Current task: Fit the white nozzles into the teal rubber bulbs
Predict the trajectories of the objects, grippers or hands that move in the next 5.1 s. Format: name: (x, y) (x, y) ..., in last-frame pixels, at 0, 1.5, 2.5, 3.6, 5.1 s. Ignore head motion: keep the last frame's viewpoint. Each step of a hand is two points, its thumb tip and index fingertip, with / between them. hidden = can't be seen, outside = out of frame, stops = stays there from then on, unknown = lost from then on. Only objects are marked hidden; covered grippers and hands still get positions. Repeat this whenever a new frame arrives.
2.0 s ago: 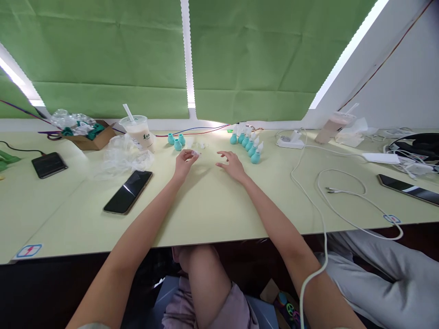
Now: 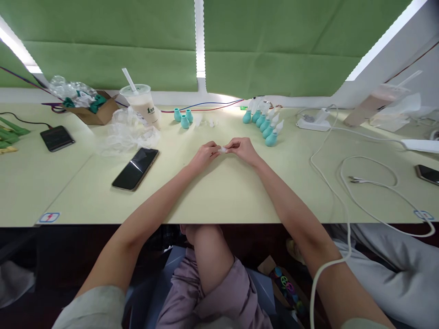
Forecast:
teal rubber bulb: (185, 122) (189, 124) (210, 150) (212, 153) (234, 139)
white nozzle base: (222, 150) (230, 137) (219, 149) (220, 151) (238, 131)
white nozzle tip: (225, 149) (232, 138) (225, 148) (224, 151) (241, 125)
left hand: (219, 153)/(222, 153) (194, 127)/(192, 122) (215, 152)/(214, 148) (220, 156)/(217, 153) (179, 126)/(189, 132)
right hand: (223, 151)/(225, 150) (223, 139)/(223, 137) (220, 151)/(218, 148) (217, 154)/(216, 152) (229, 138)/(230, 141)

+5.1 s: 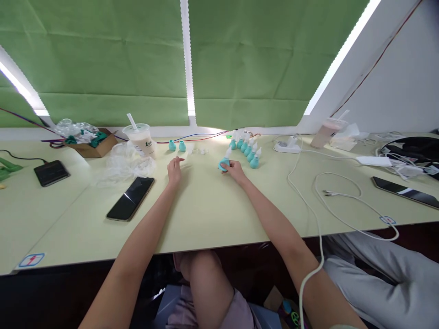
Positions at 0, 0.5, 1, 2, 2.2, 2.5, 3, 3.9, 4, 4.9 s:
teal rubber bulb: (224, 165) (224, 165) (226, 165) (241, 149) (240, 148) (236, 148) stops
white nozzle base: (226, 158) (227, 159) (228, 158) hidden hidden hidden (236, 144) stops
white nozzle tip: (228, 154) (229, 154) (230, 153) hidden hidden hidden (237, 140) stops
white nozzle tip: hidden hidden hidden hidden hidden hidden (185, 157) (192, 162) stops
left hand: (175, 156)/(184, 160) (182, 158)/(189, 163) (184, 159)/(191, 165) (187, 161)/(192, 168) (187, 162)/(192, 168) (187, 162)/(193, 168) (188, 162)/(193, 169) (191, 165)/(193, 159) (193, 165)/(194, 161) (191, 166)/(189, 155)
right hand: (219, 165)/(220, 167) (220, 165)/(222, 167) (220, 165)/(223, 169) (232, 151)/(237, 148) (232, 149)/(236, 146) (232, 150)/(237, 146) (224, 160)/(231, 152) (194, 159)/(194, 160) (195, 161)/(195, 163) (208, 152)/(207, 152)

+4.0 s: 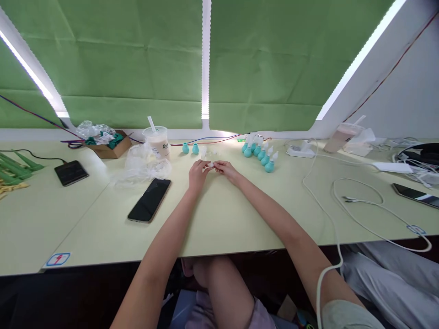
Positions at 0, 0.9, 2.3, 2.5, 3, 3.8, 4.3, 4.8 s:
white nozzle tip: (211, 165) (207, 165) (225, 174) (225, 176) (225, 175) (227, 174) (227, 174) (227, 170)
left hand: (210, 167)/(211, 163) (208, 168)/(205, 157) (223, 173)/(224, 174) (226, 174)/(225, 176) (225, 173)/(226, 174) (225, 174)/(228, 174) (222, 171)/(226, 172) (226, 171)/(227, 167)
right hand: (213, 163)/(212, 165) (221, 154)/(220, 154) (225, 174)/(223, 170) (227, 177)/(225, 174) (227, 175)/(226, 172) (228, 175)/(225, 173) (226, 173)/(224, 172) (228, 169)/(224, 171)

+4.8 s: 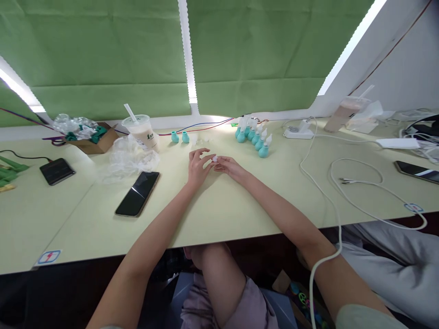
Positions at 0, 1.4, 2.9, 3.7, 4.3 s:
white nozzle tip: (215, 159) (225, 162) hidden hidden hidden
white nozzle base: hidden (193, 140) (191, 148) (191, 157) (214, 168)
left hand: (214, 160)/(215, 155) (191, 159)/(194, 158) (182, 159)/(187, 156) (192, 162)/(191, 159) (218, 168)/(219, 168)
right hand: (216, 158)/(212, 160) (210, 147)/(207, 146) (196, 145)/(192, 143) (196, 153)/(193, 153) (218, 162)/(215, 158)

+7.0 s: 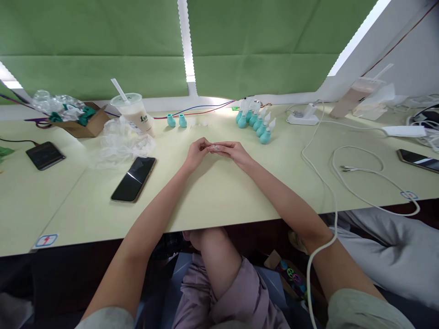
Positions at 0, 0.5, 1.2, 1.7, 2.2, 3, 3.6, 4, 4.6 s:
white nozzle tip: hidden hidden hidden (226, 146) (224, 145) (218, 148) (217, 149) (218, 152) (220, 152)
white nozzle base: (215, 148) (215, 147) (215, 147) (204, 140) (208, 148) (213, 149) (214, 149) (215, 152) (217, 152)
left hand: (215, 147)/(211, 149) (214, 146)/(211, 147) (216, 144)/(213, 144) (208, 141)/(204, 139) (210, 144)/(209, 145) (216, 151)/(215, 149) (215, 149)/(216, 152) (217, 151)/(216, 153) (218, 153)/(218, 154)
right hand: (217, 147)/(212, 145) (214, 145)/(211, 144) (216, 144)/(213, 145) (227, 145)/(226, 134) (225, 145)/(225, 145) (216, 148)/(217, 147) (217, 149)/(217, 147) (217, 153)/(218, 151) (218, 153)/(219, 153)

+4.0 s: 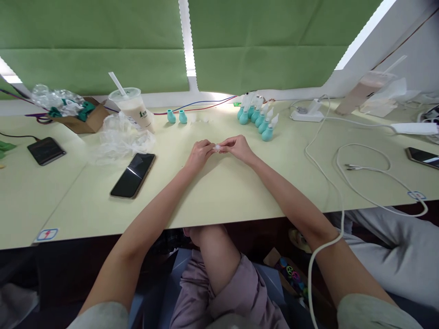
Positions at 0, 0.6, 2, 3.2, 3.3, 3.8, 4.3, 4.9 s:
teal rubber bulb: (182, 118) (182, 118) (182, 118) (182, 118) (182, 118) (185, 115) (210, 147) (209, 148)
white nozzle tip: (218, 148) (220, 148) (221, 148) (228, 133) (225, 135) (225, 137) (224, 141) (224, 141)
white nozzle base: (215, 148) (217, 149) (218, 148) (224, 133) (222, 135) (221, 136) (218, 143) (217, 144)
left hand: (216, 148)/(216, 150) (218, 150)/(218, 150) (218, 149)/(218, 150) (181, 118)/(178, 107) (180, 114)/(177, 108) (184, 117)/(184, 112) (212, 150)/(214, 140) (214, 149)/(214, 147)
right hand: (216, 150)/(217, 147) (218, 149)/(219, 149) (219, 147)/(216, 150) (229, 132)/(225, 132) (228, 132)/(223, 133) (226, 132)/(220, 134) (222, 140)/(220, 139) (219, 143)/(219, 141)

